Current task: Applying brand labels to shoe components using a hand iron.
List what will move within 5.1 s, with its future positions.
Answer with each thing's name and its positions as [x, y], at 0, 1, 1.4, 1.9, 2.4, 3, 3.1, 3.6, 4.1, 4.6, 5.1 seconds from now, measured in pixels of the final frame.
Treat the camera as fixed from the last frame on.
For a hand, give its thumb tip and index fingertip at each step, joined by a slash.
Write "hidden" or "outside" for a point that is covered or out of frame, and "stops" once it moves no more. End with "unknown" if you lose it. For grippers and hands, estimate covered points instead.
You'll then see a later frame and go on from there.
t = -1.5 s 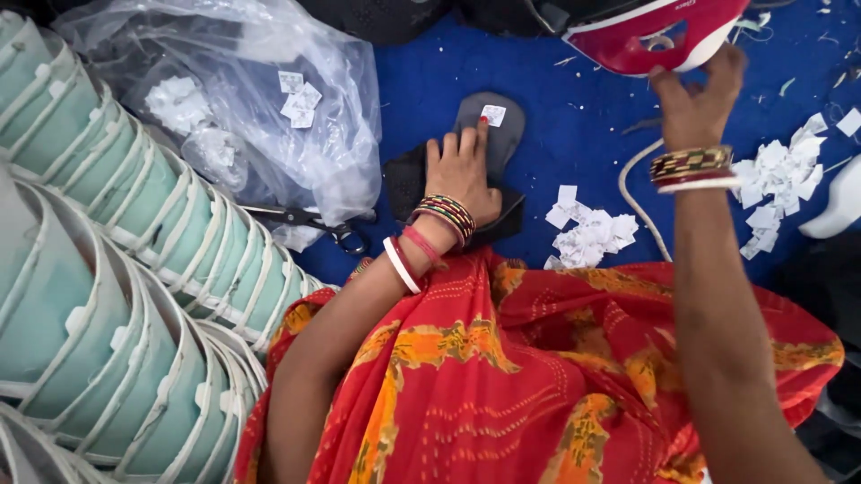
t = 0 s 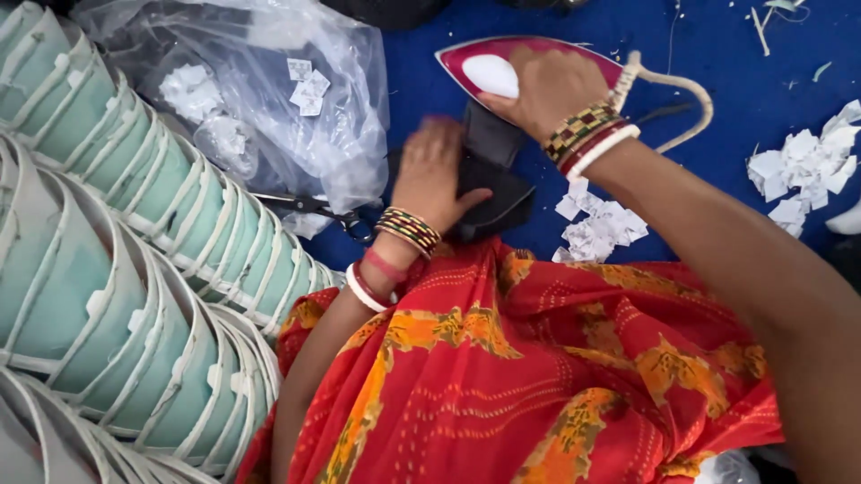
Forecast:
red and white iron: [531, 78] [533, 111] [552, 120] [732, 27] [744, 27] stops
black shoe upper with grey tongue: [478, 181] [473, 181] [475, 180] [492, 166] [494, 175] hidden hidden hidden hidden hidden hidden
black shoe upper with grey tongue: hidden hidden hidden outside outside outside outside outside outside outside [435, 105]
left hand: [486, 191]/[460, 125] [481, 223]/[423, 113] [473, 223]/[445, 113] [475, 230]/[461, 107] [472, 174]/[473, 132] [498, 155]/[499, 103] [500, 158]/[507, 117] [481, 162]/[490, 129] [476, 165]/[484, 130] [465, 164]/[471, 120] [368, 87]/[388, 62]
right hand: [479, 94]/[523, 66] [492, 111]/[528, 77] [511, 117]/[545, 84] [762, 7]/outside [815, 67]/[762, 69] [844, 337]/[823, 308] [849, 395]/[822, 370] [796, 421]/[784, 407] [800, 229]/[803, 128] outside [483, 149]/[480, 96]

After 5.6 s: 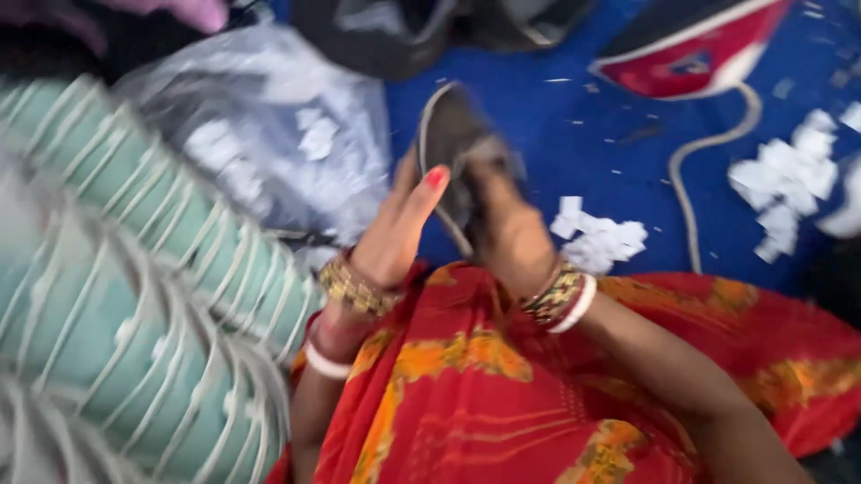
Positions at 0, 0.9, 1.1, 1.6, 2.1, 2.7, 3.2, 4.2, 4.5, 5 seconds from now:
red and white iron: [693, 47] [693, 47] [693, 47] [693, 47] [693, 47] [693, 47] [685, 65] [543, 98] [529, 122] [547, 129]
black shoe upper with grey tongue: [464, 168] [499, 185] [498, 191] [491, 193] [479, 193] [459, 197] [465, 198] [457, 189] [449, 199] [476, 201]
small white label: hidden hidden hidden outside [531, 155] [499, 140] [501, 142] [500, 131] stops
left hand: [422, 172]/[433, 143] [515, 214]/[519, 175] [515, 217]/[519, 175] [517, 217]/[515, 169] [512, 224]/[501, 165] [513, 217]/[491, 144] [512, 217]/[492, 144] [506, 213]/[487, 154] [500, 212]/[480, 163] [494, 218]/[426, 142]
right hand: [471, 231]/[477, 158] [814, 178]/[825, 148] [819, 175]/[826, 155] [855, 188]/outside [542, 154]/[539, 146] [505, 140]/[509, 133] [699, 106]/[744, 78] [502, 114]/[538, 79] [486, 142]/[514, 103] [496, 148]/[523, 108]

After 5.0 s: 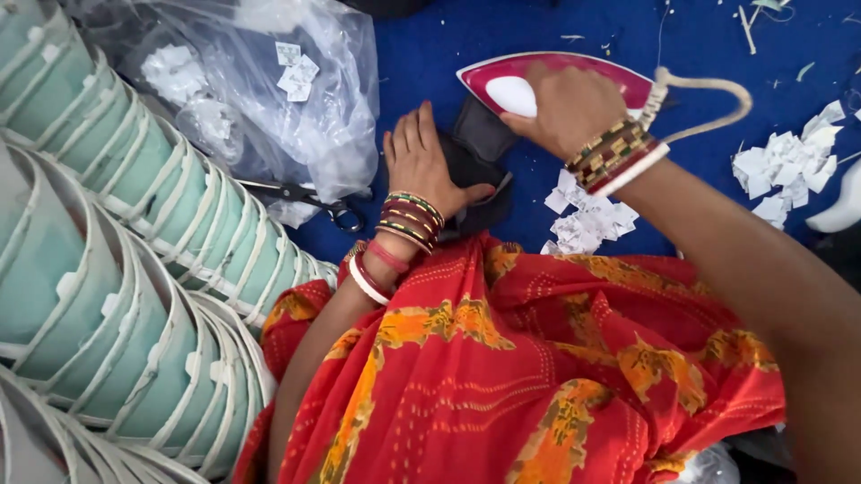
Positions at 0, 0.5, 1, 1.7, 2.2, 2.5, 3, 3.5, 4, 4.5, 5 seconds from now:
red and white iron: [556, 91] [534, 71] [572, 59] [728, 57] stops
black shoe upper with grey tongue: [471, 168] [468, 162] [473, 153] [473, 188] hidden hidden hidden hidden hidden hidden hidden
black shoe upper with grey tongue: outside outside outside outside outside outside outside [486, 113] [485, 182] [469, 174] [464, 178]
small white label: [502, 93] [502, 93] [502, 93] [491, 125] hidden hidden hidden hidden hidden hidden hidden
left hand: [487, 188]/[422, 100] [482, 191]/[421, 98] [483, 192]/[427, 104] [486, 168]/[486, 150] [472, 152]/[482, 99] [465, 151]/[475, 105] [423, 128]/[418, 75] [447, 123]/[443, 104] [503, 199]/[498, 145] [487, 186]/[491, 140] [485, 189]/[485, 141]
right hand: [497, 112]/[529, 71] [476, 94]/[512, 53] [575, 63]/[589, 34] [733, 115]/[692, 112] [792, 243]/[791, 187] [714, 155]/[727, 118] outside [465, 200]/[499, 131] [519, 157]/[496, 127] [586, 211]/[580, 203] [510, 129]/[511, 121]

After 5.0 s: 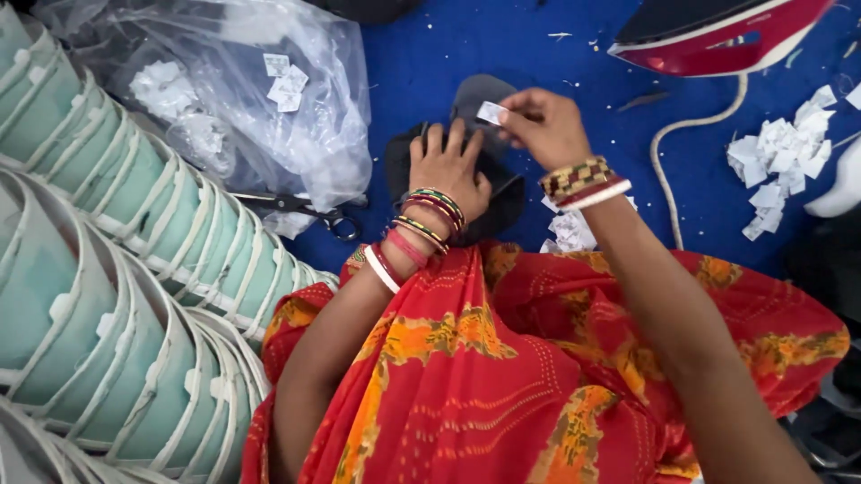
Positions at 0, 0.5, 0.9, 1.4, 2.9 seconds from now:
red and white iron: [717, 34] [717, 34] [717, 34] [717, 34] [500, 57]
black shoe upper with grey tongue: [457, 168] [447, 153] [446, 160] [434, 172] [418, 171]
small white label: [492, 113] [488, 97] [485, 95] [480, 99] hidden
left hand: [479, 178]/[477, 129] [480, 175]/[475, 119] [482, 176]/[474, 101] [479, 175]/[468, 102] [485, 177]/[460, 145]
right hand: [502, 115]/[502, 108] [496, 96]/[500, 86] [492, 98]/[498, 87] [688, 87]/[766, 75] [446, 95]/[479, 53]

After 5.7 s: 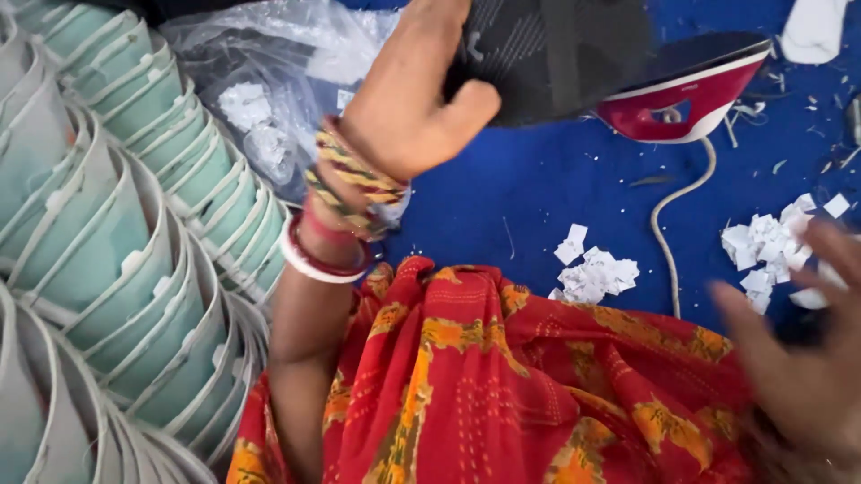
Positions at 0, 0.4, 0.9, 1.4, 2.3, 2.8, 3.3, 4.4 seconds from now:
red and white iron: [683, 90] [683, 90] [683, 90] [683, 90] [683, 90] [683, 90] [683, 90] [597, 135]
black shoe upper with grey tongue: [552, 56] [561, 112] [465, 218] [490, 193] [487, 194] [479, 201] stops
small white label: hidden hidden hidden hidden [563, 201] [528, 149] stops
left hand: [470, 80]/outside [442, 158]/[460, 116] [481, 210]/[476, 176] [504, 215]/[526, 187] [498, 217]/[515, 180] [499, 215]/[517, 160] [501, 214]/[519, 151] [505, 218]/[518, 157]
right hand: [726, 283]/[827, 221] [618, 99]/[620, 75] [479, 243]/[470, 197] [576, 235]/[580, 226] [569, 198]/[568, 196] [533, 145]/[537, 140] [528, 143]/[531, 140] [529, 152]/[568, 126]

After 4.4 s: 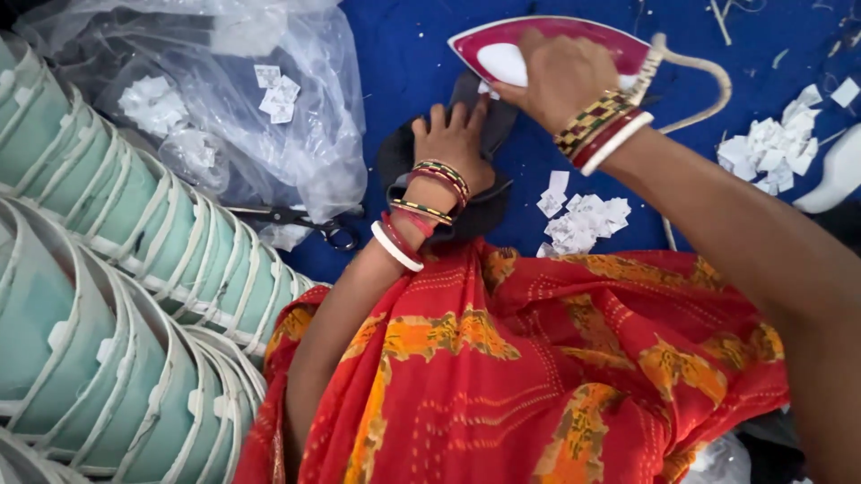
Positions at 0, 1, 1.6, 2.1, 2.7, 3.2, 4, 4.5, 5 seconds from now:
red and white iron: [554, 56] [534, 60] [510, 66] outside outside stops
black shoe upper with grey tongue: [451, 161] [444, 158] [440, 161] [457, 155] [490, 193] hidden hidden hidden hidden
black shoe upper with grey tongue: hidden hidden hidden outside outside outside [503, 63] [436, 186] [478, 163]
left hand: [480, 169]/[483, 96] [480, 157]/[476, 133] [476, 159]/[472, 134] [492, 201]/[484, 123] [495, 164]/[504, 139] outside [425, 186]/[426, 130] [443, 184]/[444, 172] [499, 175]/[497, 131]
right hand: [492, 89]/[532, 47] [476, 91]/[510, 51] [459, 78]/[491, 36] outside [547, 200]/[550, 172] [815, 310]/[853, 274] [541, 63]/[573, 11] [467, 162]/[449, 144] [617, 118]/[621, 93]

